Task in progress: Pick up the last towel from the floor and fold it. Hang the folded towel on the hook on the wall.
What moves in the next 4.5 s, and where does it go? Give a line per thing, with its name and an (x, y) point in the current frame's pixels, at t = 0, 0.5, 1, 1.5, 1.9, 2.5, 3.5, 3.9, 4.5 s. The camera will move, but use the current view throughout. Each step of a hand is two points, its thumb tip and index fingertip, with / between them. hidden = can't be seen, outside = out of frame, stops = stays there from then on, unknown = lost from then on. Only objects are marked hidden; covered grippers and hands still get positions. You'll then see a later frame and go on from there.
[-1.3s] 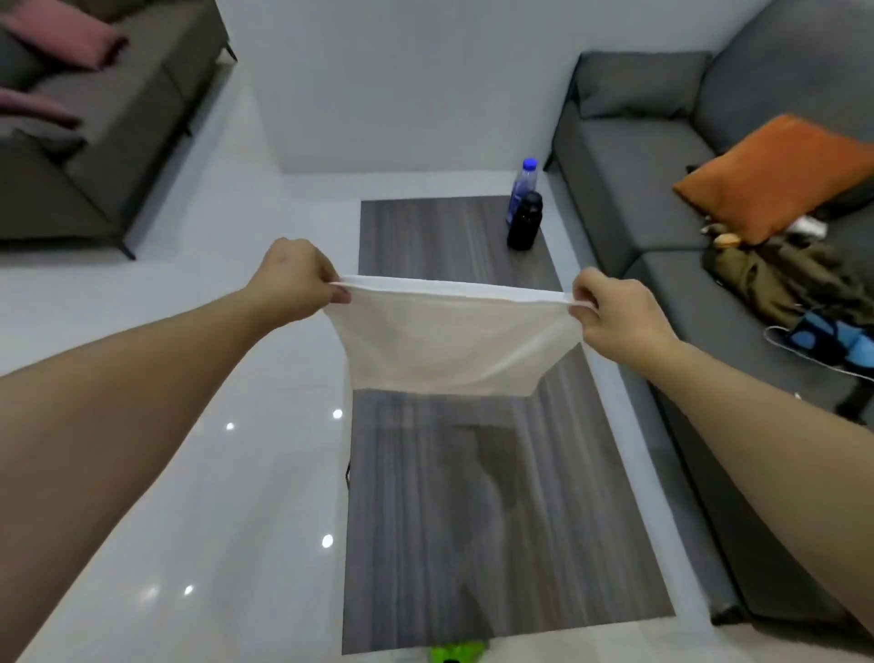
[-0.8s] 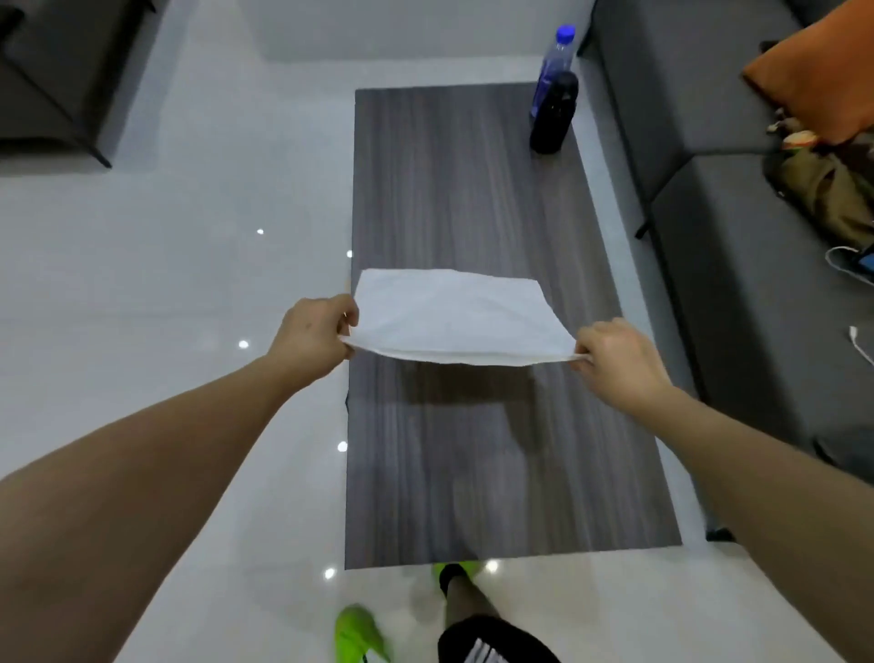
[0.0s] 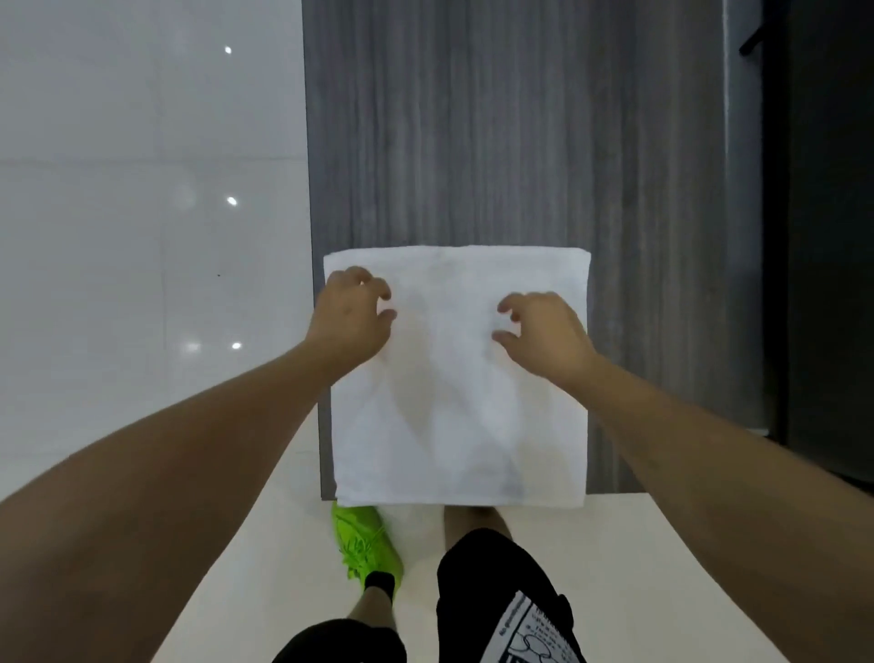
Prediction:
white square towel: (457, 379) (457, 381) (354, 377) hidden hidden hidden hidden hidden hidden
left hand: (391, 309)/(383, 294) (413, 269)/(413, 265) (250, 244)/(222, 243) unknown
right hand: (496, 331)/(503, 306) (480, 276)/(474, 262) (353, 243)/(386, 259) unknown

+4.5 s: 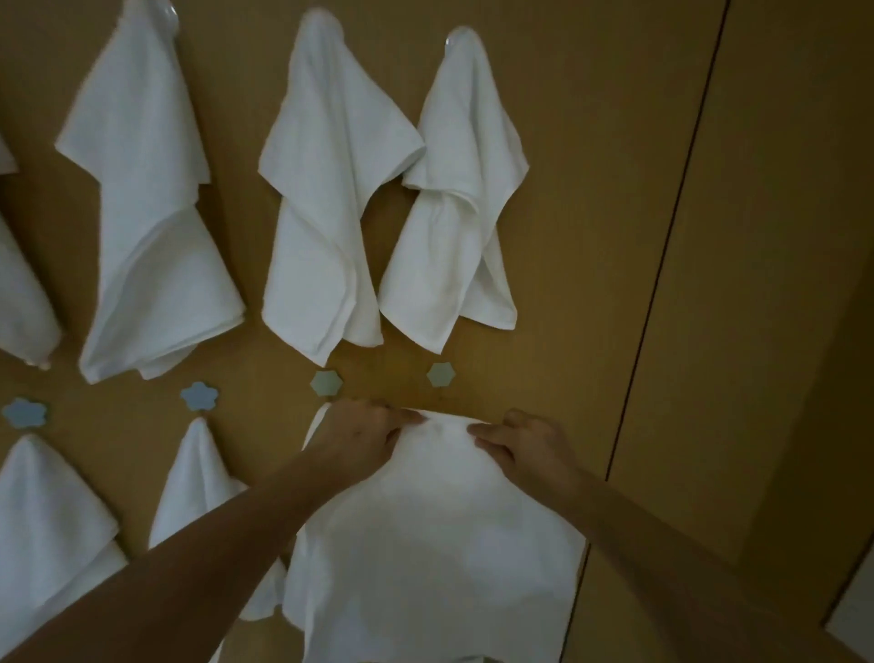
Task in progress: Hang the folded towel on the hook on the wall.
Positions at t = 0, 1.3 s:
white square towel: (437, 547) (445, 505)
left hand: (395, 420)/(417, 413) (435, 475)/(424, 440)
right hand: (482, 451)/(472, 435) (451, 473)/(450, 481)

